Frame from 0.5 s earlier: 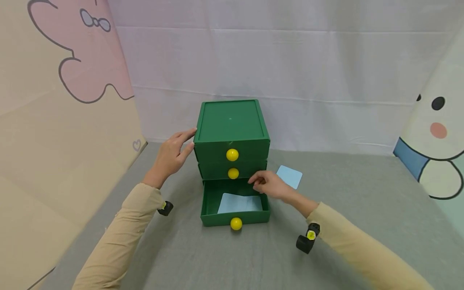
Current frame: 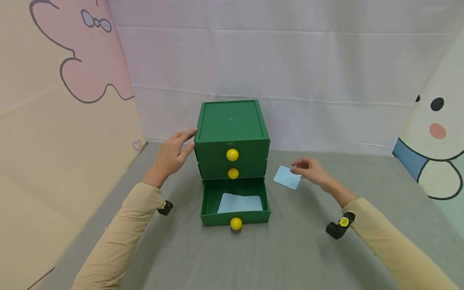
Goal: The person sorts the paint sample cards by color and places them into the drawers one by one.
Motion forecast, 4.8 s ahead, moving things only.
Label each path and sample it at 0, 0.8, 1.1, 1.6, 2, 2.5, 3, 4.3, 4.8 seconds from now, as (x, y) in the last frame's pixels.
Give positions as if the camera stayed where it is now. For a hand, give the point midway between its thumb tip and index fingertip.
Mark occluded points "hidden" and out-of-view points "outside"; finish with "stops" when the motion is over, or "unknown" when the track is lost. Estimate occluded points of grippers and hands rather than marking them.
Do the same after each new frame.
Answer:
light blue paint sample card: (287, 177) (287, 177) (288, 178) (288, 178) (287, 177) (288, 178) (257, 194) (222, 205) (222, 206)
right hand: (290, 169) (296, 175) (294, 176) (296, 176) (299, 172) (300, 170) (267, 182) (231, 198) (234, 195)

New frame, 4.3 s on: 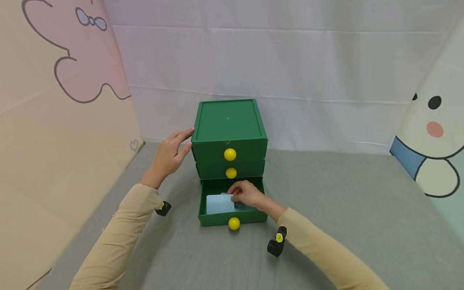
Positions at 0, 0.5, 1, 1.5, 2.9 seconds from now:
right hand: (229, 197) (232, 194) (236, 211) (239, 232) unknown

